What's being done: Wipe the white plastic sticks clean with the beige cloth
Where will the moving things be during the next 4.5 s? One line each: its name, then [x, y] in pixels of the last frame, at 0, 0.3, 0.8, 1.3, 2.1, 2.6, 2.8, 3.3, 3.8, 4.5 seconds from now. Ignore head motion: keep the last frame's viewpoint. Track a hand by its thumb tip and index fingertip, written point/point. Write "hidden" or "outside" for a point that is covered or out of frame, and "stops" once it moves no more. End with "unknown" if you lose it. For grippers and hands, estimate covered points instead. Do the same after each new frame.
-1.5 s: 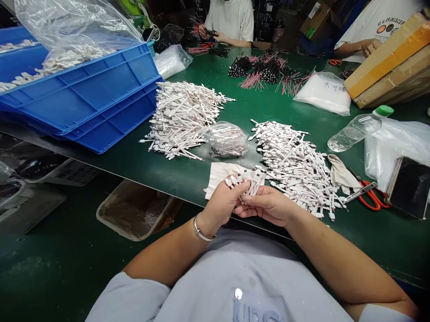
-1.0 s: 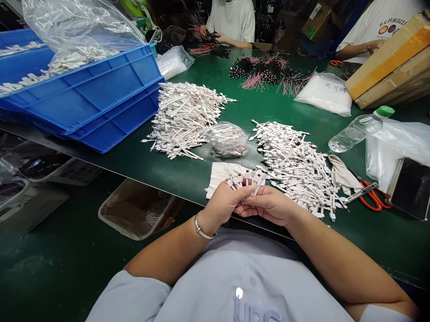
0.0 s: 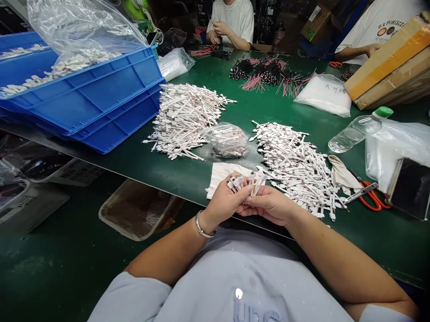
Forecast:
left hand: [254, 186]/[245, 189] [252, 184]/[245, 184] [245, 183]/[245, 172] [240, 176]/[239, 172] [235, 173]/[236, 174] [233, 178]/[231, 172] [231, 179]/[230, 173] stops
right hand: [245, 200]/[240, 202] [245, 200]/[239, 201] [245, 196]/[237, 196] [243, 192]/[238, 193] [243, 192]/[239, 191] [244, 192]/[240, 191] [243, 191]/[240, 191] [242, 192]/[240, 189] [241, 192]/[239, 188] [240, 192]/[238, 194]

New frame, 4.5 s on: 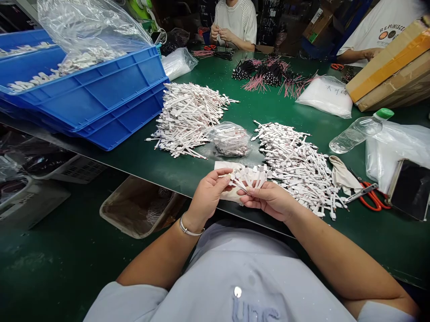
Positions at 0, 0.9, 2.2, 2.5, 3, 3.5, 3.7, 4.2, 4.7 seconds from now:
bunch of white plastic sticks: [249, 179] [248, 179] [249, 183] [249, 183] [249, 186] [248, 195] [249, 191] [237, 122] hidden
left hand: [232, 176]/[232, 171] [232, 176]/[232, 171] [229, 176]/[231, 171] [228, 176]/[230, 171] [244, 207]/[270, 198] [240, 196]/[238, 198] [242, 191]/[239, 191] [224, 127]/[224, 128] [223, 130]/[222, 130]
right hand: [242, 190]/[240, 192] [243, 190]/[241, 190] [246, 192]/[240, 188] [245, 193]/[239, 188] [242, 201]/[238, 197] [247, 203]/[242, 203] [249, 194]/[243, 195] [244, 181]/[243, 186] [243, 186]/[240, 190]

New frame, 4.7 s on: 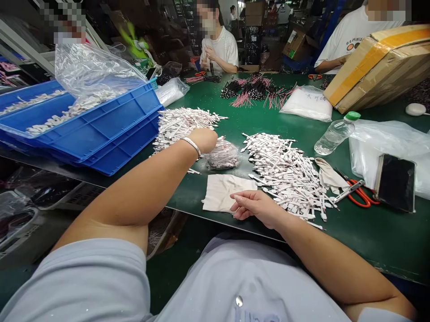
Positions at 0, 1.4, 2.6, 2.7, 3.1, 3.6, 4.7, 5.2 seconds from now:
left hand: [212, 146]/[211, 145] [220, 140]/[222, 144] [229, 170]/[232, 179] [235, 175]/[236, 180] [223, 176]/[222, 184] [234, 188]/[233, 187] [213, 156]/[216, 155] [201, 140]/[202, 138]
right hand: [231, 196]/[230, 200] [245, 147]/[246, 152] [251, 185]/[251, 188] [250, 185]/[251, 189] [250, 185]/[249, 189] [249, 188]/[247, 187] [252, 184]/[249, 178] [248, 190]/[242, 192]

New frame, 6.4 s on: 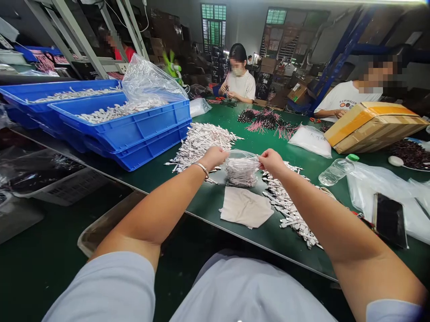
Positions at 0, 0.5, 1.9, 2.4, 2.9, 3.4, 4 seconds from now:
small clear zip bag of sticks: [241, 170] [243, 168] [244, 158] [246, 162] [247, 169] [241, 169] [243, 162]
left hand: [230, 153]/[226, 158] [237, 149]/[237, 144] [237, 148]/[237, 154] [239, 161]/[241, 159] [240, 179]/[237, 177] [239, 184]/[244, 166] [240, 177]/[245, 162]
right hand: [258, 157]/[261, 156] [260, 156]/[261, 155] [249, 136]/[250, 141] [249, 146]/[251, 141] [244, 162]/[243, 152] [244, 161]/[241, 160] [247, 159]/[246, 143]

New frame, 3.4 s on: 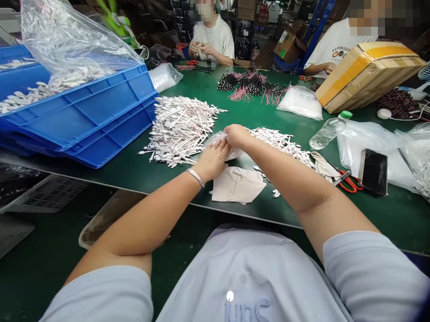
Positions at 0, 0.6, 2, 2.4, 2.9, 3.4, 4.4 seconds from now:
small clear zip bag of sticks: [227, 148] [229, 139] [226, 131] stops
left hand: [227, 164]/[230, 144] [228, 156]/[231, 139] [250, 131]/[248, 131] [252, 126]/[250, 126] [250, 128]/[252, 128] [247, 130]/[249, 125] [248, 137]/[248, 137]
right hand: [230, 138]/[226, 137] [231, 135]/[228, 116] [298, 160]/[291, 162] [295, 161]/[290, 162] [294, 161]/[289, 163] [293, 162]/[288, 164] [291, 163]/[286, 165]

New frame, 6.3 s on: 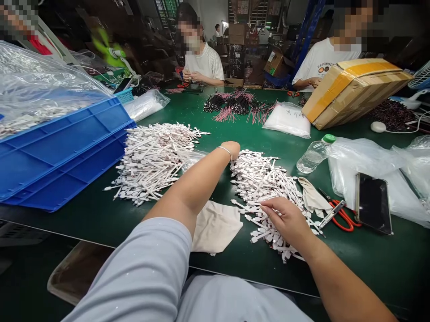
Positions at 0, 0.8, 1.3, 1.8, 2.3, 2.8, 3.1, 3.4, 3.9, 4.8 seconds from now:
small bunch of white plastic sticks: hidden [242, 161] [216, 222] [214, 218] [213, 223] [214, 222] [213, 223] [209, 220] [238, 209] [252, 206]
left hand: [233, 160]/[235, 157] [242, 166]/[239, 167] [216, 232]/[219, 221] [218, 228]/[222, 218] [216, 231]/[221, 222] [220, 232]/[224, 221] [217, 227]/[222, 221] [216, 226]/[221, 221] [249, 220]/[252, 206] [250, 203]/[255, 190]
right hand: [264, 205]/[260, 207] [268, 204]/[264, 202] [222, 226]/[220, 226] [220, 222]/[215, 224] [218, 227]/[215, 229] [222, 226]/[216, 227] [221, 229]/[216, 231] [213, 239]/[212, 225] [225, 232]/[232, 237] [242, 215]/[243, 218]

